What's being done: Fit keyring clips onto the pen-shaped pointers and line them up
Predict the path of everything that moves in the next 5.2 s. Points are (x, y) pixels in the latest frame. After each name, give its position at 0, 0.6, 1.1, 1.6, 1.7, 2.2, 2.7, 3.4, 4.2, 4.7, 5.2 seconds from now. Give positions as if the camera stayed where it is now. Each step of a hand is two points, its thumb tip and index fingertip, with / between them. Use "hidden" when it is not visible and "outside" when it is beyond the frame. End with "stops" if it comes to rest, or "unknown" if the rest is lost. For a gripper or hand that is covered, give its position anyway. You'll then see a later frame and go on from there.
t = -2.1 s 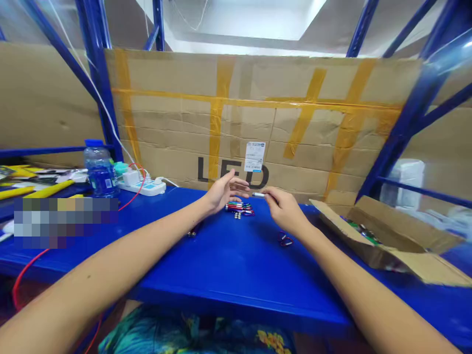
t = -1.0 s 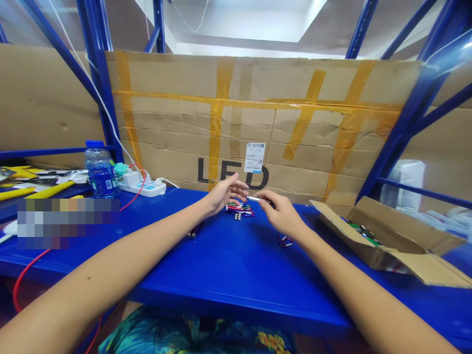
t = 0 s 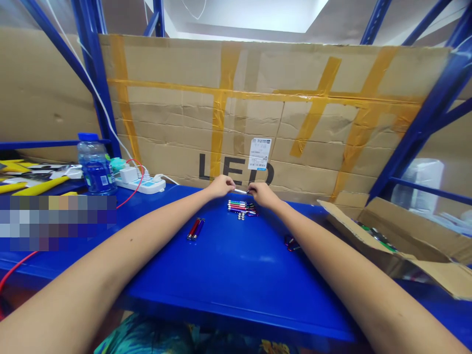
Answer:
silver pen-shaped pointer: (240, 192) (239, 200) stops
blue-purple pen-shaped pointer: (199, 228) (199, 228) (199, 228) (199, 228) (199, 228) (201, 227) (204, 219) (231, 214) (251, 212) (254, 213) (257, 213)
left hand: (236, 189)/(236, 190) (233, 200)/(235, 199) (229, 195)/(231, 197) (208, 224)/(203, 218) (207, 225)/(205, 219) (205, 218)/(203, 217) (210, 214)/(206, 214) (222, 217)/(227, 218) (240, 215)/(242, 218) (235, 216)/(243, 220) (233, 218)/(240, 224)
right hand: (252, 191)/(247, 193) (258, 203)/(244, 203) (258, 199)/(246, 196) (215, 240)/(205, 233) (209, 242)/(200, 233) (200, 241)/(201, 234) (207, 239)/(212, 236) (239, 234)/(233, 224) (262, 218)/(257, 208) (262, 220)/(255, 210) (262, 221)/(255, 211)

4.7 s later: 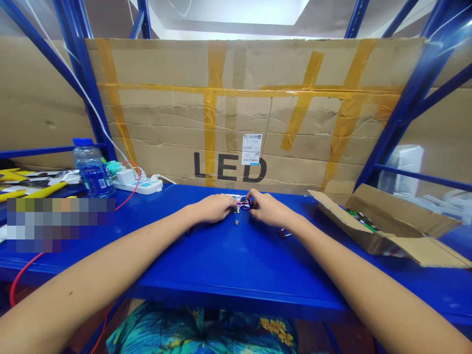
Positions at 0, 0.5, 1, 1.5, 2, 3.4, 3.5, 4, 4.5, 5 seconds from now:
blue-purple pen-shaped pointer: (246, 206) (250, 205) (249, 209) (249, 209) (250, 210) (248, 215) (248, 214) (249, 208) stops
left hand: (229, 210)/(237, 213) (227, 211)/(234, 216) (224, 214)/(230, 216) (220, 221)/(223, 221) (243, 206)/(246, 206) (226, 221)/(224, 221) (225, 219)/(223, 221) (245, 208)/(248, 210) (243, 209)/(244, 211) (231, 221)/(234, 222)
right hand: (254, 211)/(248, 202) (255, 212)/(247, 203) (251, 215)/(245, 215) (249, 217)/(243, 218) (247, 219)/(246, 219) (250, 219)/(237, 222) (248, 219)/(239, 222) (247, 217)/(245, 219) (245, 218)/(242, 219) (247, 220)/(238, 219)

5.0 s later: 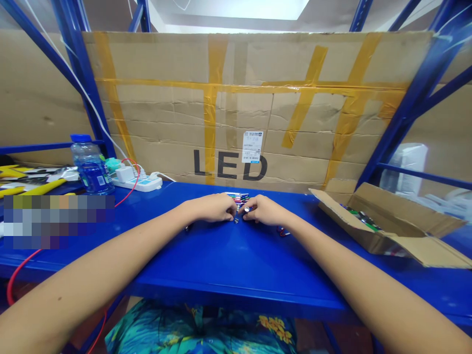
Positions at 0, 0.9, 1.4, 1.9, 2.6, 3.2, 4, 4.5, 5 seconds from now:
blue-purple pen-shaped pointer: (249, 208) (249, 207) (243, 204) (235, 185) (237, 194) (241, 197) (243, 195) stops
small metal pointer end cap: hidden hidden hidden (238, 221) (246, 193) (247, 198) (249, 196) stops
left hand: (231, 219)/(234, 221) (244, 206)/(248, 208) (245, 205)/(244, 206) (237, 186)/(241, 183) (245, 198)/(243, 199) (241, 198)/(241, 200) (245, 198)/(243, 198) (243, 199)/(243, 200) (241, 197)/(242, 196)
right hand: (247, 218)/(238, 217) (242, 215)/(241, 217) (239, 213)/(241, 217) (239, 222)/(238, 224) (247, 195)/(248, 197) (243, 198)/(249, 202) (244, 195)/(251, 199) stops

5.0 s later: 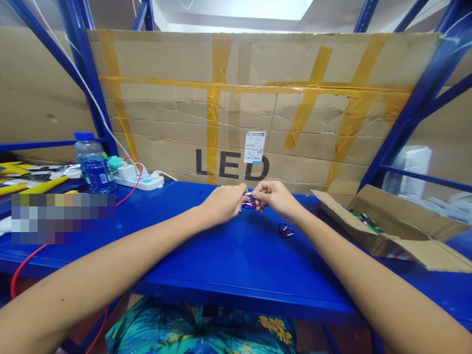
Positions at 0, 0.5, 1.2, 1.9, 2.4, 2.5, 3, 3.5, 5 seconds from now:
carabiner keyring clip: hidden hidden (284, 228) (271, 218) (255, 209) (257, 205) (256, 197) (255, 196) (255, 192)
left hand: (244, 197)/(244, 196) (247, 193)/(246, 199) (244, 192)/(243, 192) (243, 191)/(241, 191) (245, 196)/(243, 196) (247, 199)/(245, 198) (248, 200)/(246, 203) (248, 200)/(244, 202) (239, 189)/(242, 188)
right hand: (247, 194)/(256, 198) (249, 192)/(255, 194) (255, 194)/(261, 197) (272, 225)/(274, 224) (252, 213)/(255, 213) (251, 208)/(255, 206) (253, 203)/(254, 199) (250, 202)/(249, 194) (255, 191)/(257, 193)

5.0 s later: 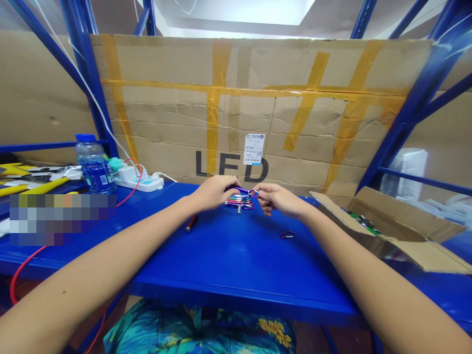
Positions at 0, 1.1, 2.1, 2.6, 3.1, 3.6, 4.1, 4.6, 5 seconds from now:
blue-purple pen-shaped pointer: (240, 190) (243, 194) (243, 197) stops
left hand: (238, 190)/(241, 190) (231, 167)/(241, 176) (228, 164)/(242, 181) (230, 165)/(240, 182) (230, 165)/(239, 183) (234, 168)/(240, 185) (228, 163)/(239, 183) stops
right hand: (254, 193)/(255, 195) (246, 197)/(254, 200) (250, 199)/(255, 206) stops

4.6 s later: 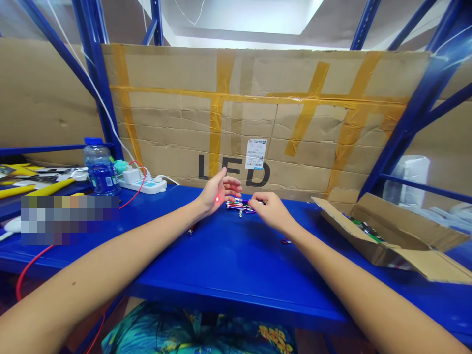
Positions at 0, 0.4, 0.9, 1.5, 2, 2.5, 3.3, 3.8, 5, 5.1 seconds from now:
blue-purple pen-shaped pointer: (246, 204) (245, 202) (244, 202) (239, 190) (236, 193) stops
red pen-shaped pointer: (192, 229) (192, 229) (192, 229) (192, 229) (192, 229) (192, 229) (192, 229) (192, 229) (222, 221) (227, 218)
left hand: (226, 166)/(239, 184) (227, 166)/(239, 185) (232, 169)/(242, 188) (234, 188)/(236, 189) (231, 193)/(234, 194) (233, 191)/(234, 194) (232, 191)/(233, 191) (234, 190)/(234, 193) (221, 205)/(224, 203) (224, 202)/(227, 199)
right hand: (251, 201)/(254, 210) (251, 201)/(253, 209) (250, 201)/(253, 209) (250, 190)/(245, 191) (248, 193)/(241, 196) (252, 196)/(239, 194) (250, 197)/(238, 196) (249, 197)/(238, 196) (224, 210)/(231, 214) (220, 213)/(225, 216)

